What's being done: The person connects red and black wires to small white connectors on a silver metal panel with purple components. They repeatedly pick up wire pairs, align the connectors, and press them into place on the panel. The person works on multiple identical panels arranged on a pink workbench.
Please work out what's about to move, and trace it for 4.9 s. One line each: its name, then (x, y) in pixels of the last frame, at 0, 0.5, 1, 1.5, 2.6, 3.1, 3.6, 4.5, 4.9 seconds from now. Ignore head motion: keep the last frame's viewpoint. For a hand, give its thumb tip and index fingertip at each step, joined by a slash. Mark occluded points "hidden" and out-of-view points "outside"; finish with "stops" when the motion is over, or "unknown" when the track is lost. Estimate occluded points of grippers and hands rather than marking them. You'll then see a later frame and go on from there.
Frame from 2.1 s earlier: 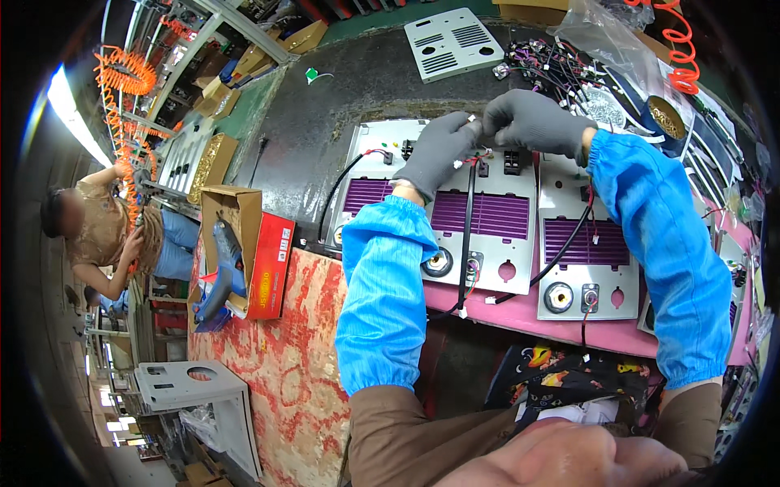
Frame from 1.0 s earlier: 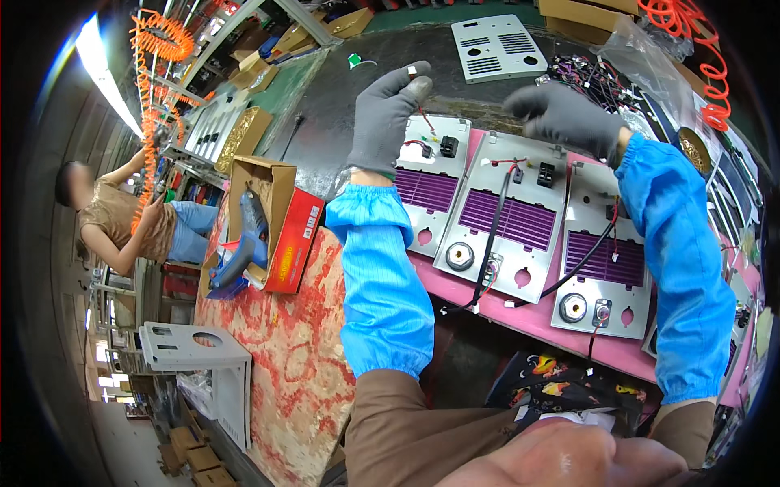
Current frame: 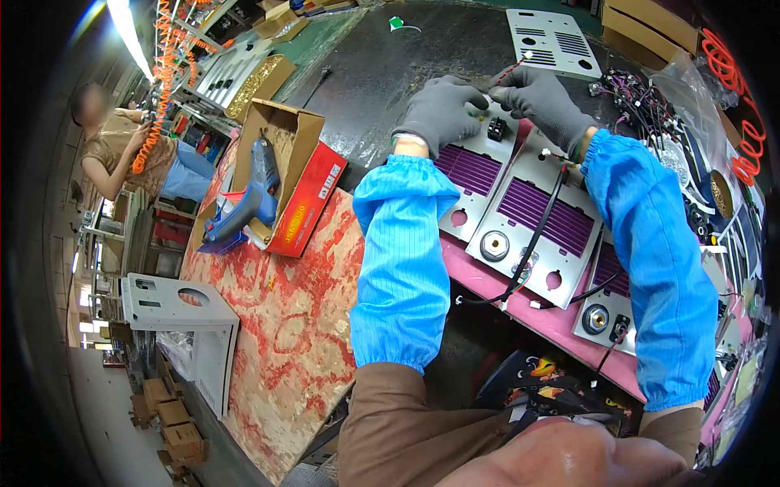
red and black twisted wire with white connector: (506, 73) (504, 75) (494, 71) (485, 72) (482, 77) (485, 76) (479, 81) (482, 93) (487, 97)
right hand: (493, 92)/(494, 89) (493, 91)/(493, 90) (487, 89)/(491, 91) (481, 86)/(486, 89) (479, 92)/(489, 96) (481, 92)/(491, 95) (480, 93)/(489, 94) (483, 102)/(489, 97) (489, 109)/(486, 99)

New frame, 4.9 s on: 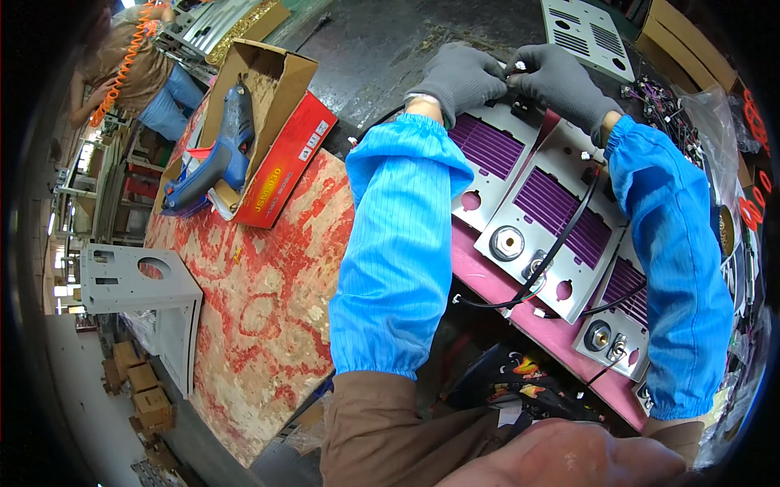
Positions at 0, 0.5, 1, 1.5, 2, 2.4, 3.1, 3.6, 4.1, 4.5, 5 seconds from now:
red and black twisted wire with white connector: (514, 71) (506, 80) (508, 94) (520, 103) (513, 114) (519, 104) stops
left hand: (499, 89)/(492, 77) (502, 92)/(495, 75) (498, 79)/(502, 74) (502, 77)/(500, 69) (491, 76)/(492, 70) (500, 68)/(496, 58) (481, 39)/(488, 50) (479, 46)/(493, 55) (471, 76)/(483, 64) (471, 86)/(487, 76) (481, 83)/(485, 74)
right hand: (515, 84)/(511, 72) (514, 76)/(505, 61) (529, 124)/(515, 104) (523, 84)/(522, 87) (512, 90)/(518, 88) (525, 90)/(523, 89) (513, 92)/(506, 88) (514, 82)/(497, 67) (719, 284)/(721, 258) (690, 431)/(702, 416) (672, 447)/(683, 432)

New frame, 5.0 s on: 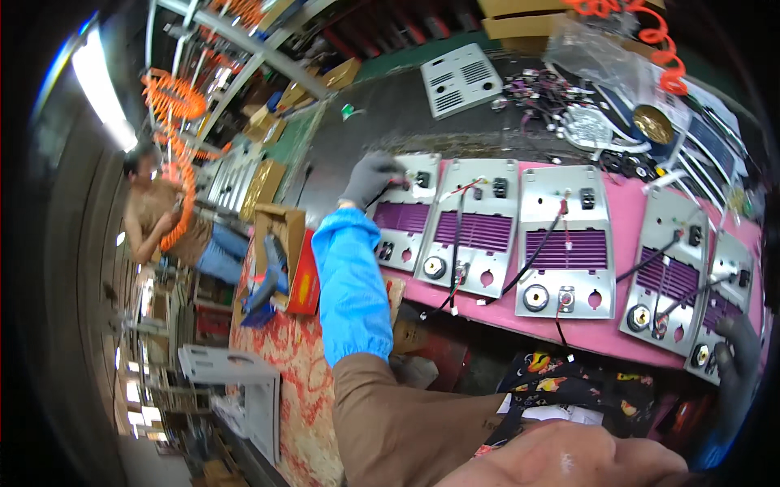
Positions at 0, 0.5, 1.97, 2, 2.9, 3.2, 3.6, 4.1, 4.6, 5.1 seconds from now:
left hand: (401, 180)/(401, 172) (388, 193)/(391, 185) unknown

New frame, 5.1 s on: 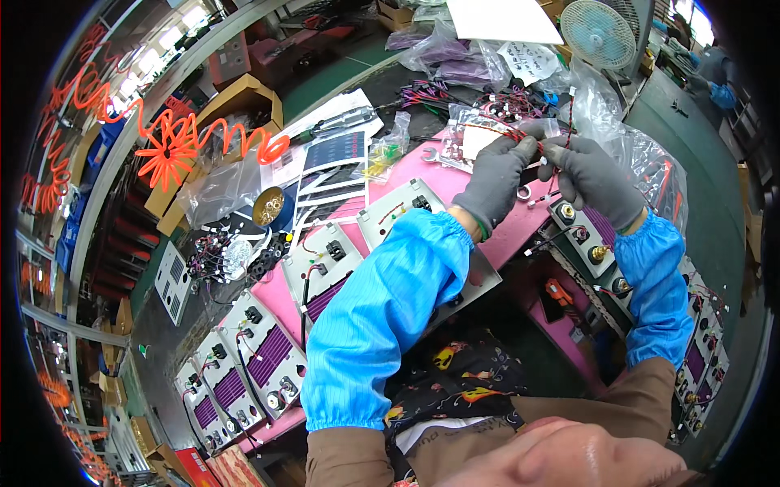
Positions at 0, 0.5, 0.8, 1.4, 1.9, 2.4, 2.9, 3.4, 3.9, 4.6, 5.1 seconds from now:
red and black twisted wire with white connector: (569, 131) (559, 136) (539, 130) (281, 152) (151, 319) (159, 341) (171, 347) (170, 353) (168, 347) (170, 347) hidden
bunch of red and black wires with white connectors: (518, 135) (511, 130) (474, 116) (252, 216) (141, 364) (162, 379) (182, 369) (178, 377) (180, 375) (181, 378) (183, 364)
left hand: (531, 139)/(541, 135) (523, 137)/(537, 138) (489, 113)/(507, 117) (265, 209)/(280, 222) (147, 358)/(150, 349) (172, 378)/(170, 368) (196, 376)/(189, 368) (191, 383)/(189, 376) (193, 383)/(190, 376) (193, 384)/(191, 377) (196, 374)/(189, 364)
right hand: (550, 144)/(540, 157) (545, 156)/(535, 172) (553, 120)/(535, 139) (257, 170)/(273, 197) (156, 342)/(157, 342) (173, 362)/(171, 363) (181, 364)/(180, 363) (180, 367)/(179, 362) (182, 363)/(179, 358) (185, 365)/(182, 356) (179, 361)/(181, 360)

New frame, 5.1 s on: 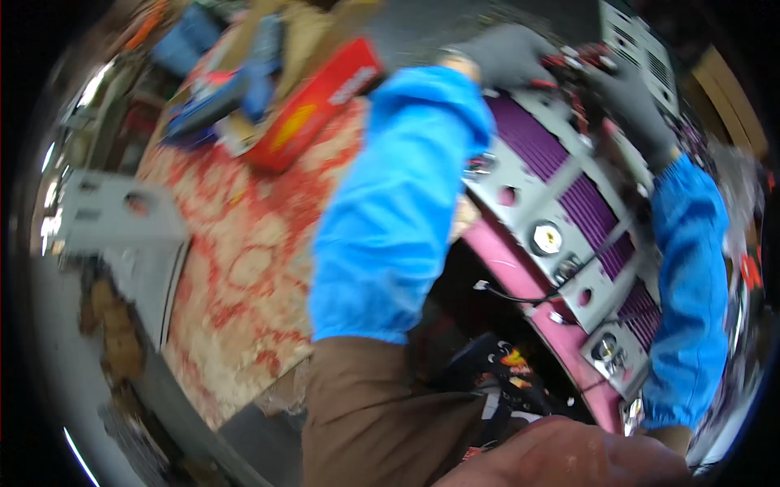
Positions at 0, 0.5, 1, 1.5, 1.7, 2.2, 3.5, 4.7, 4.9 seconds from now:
red and black twisted wire with white connector: hidden hidden hidden (597, 46) (611, 57) (606, 50) (601, 44) (575, 23) (568, 22)
bunch of red and black wires with white connectors: (558, 61) (562, 63) (572, 60) (548, 52) (554, 57) (554, 54) (555, 55) (540, 38) (546, 41)
left hand: (549, 87)/(554, 68) (552, 81)/(548, 66) (562, 68)/(564, 53) (540, 74)/(544, 63) (546, 76)/(550, 65) (551, 76)/(548, 62) (551, 76)/(545, 66) (536, 66)/(535, 60) (541, 72)/(543, 63)
right hand: (580, 65)/(571, 61) (580, 65)/(569, 57) (587, 56)/(579, 48) (573, 60)/(563, 54) (579, 66)/(571, 59) (578, 62)/(571, 57) (576, 61)/(570, 59) (561, 73)/(556, 46) (562, 75)/(564, 49)

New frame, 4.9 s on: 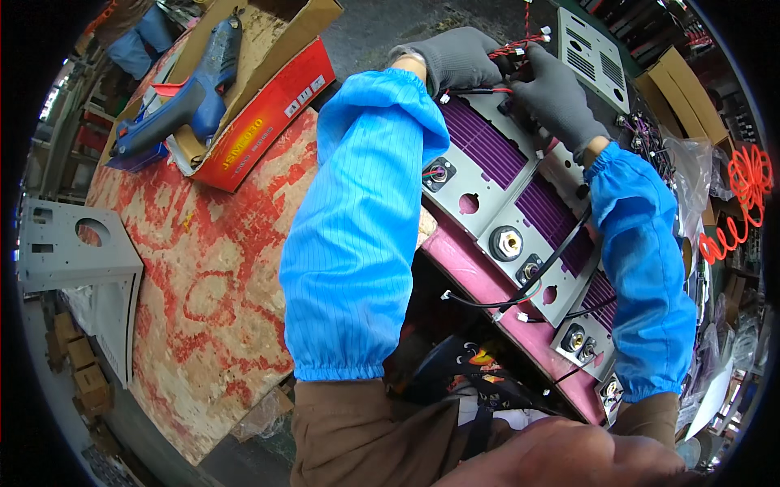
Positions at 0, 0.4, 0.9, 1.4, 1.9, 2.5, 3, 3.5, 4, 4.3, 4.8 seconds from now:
red and black twisted wire with white connector: (528, 32) (543, 52) (528, 95) (549, 117) (545, 118) (542, 126) (530, 124) (530, 115) (514, 110) (501, 99) hidden
bunch of red and black wires with white connectors: (505, 50) (510, 62) (510, 70) (513, 56) (513, 62) (516, 67) (506, 64) (495, 43) (458, 11) (480, 9) (578, 68)
left hand: (499, 81)/(500, 72) (505, 89)/(510, 72) (511, 89)/(512, 75) (520, 74)/(495, 73) (515, 76)/(496, 70) (521, 81)/(495, 78) (509, 80)/(495, 65) (498, 63)/(498, 66) (481, 9)/(493, 8) outside/(516, 12) (600, 76)/(589, 102)
right hand: (518, 82)/(521, 57) (531, 72)/(526, 64) (524, 115)/(522, 95) (532, 81)/(530, 79) (516, 80)/(520, 91) (526, 92)/(526, 94) (522, 92)/(525, 94) (516, 86)/(506, 78) (514, 92)/(504, 85) (514, 91)/(498, 81) (636, 79)/(646, 41)

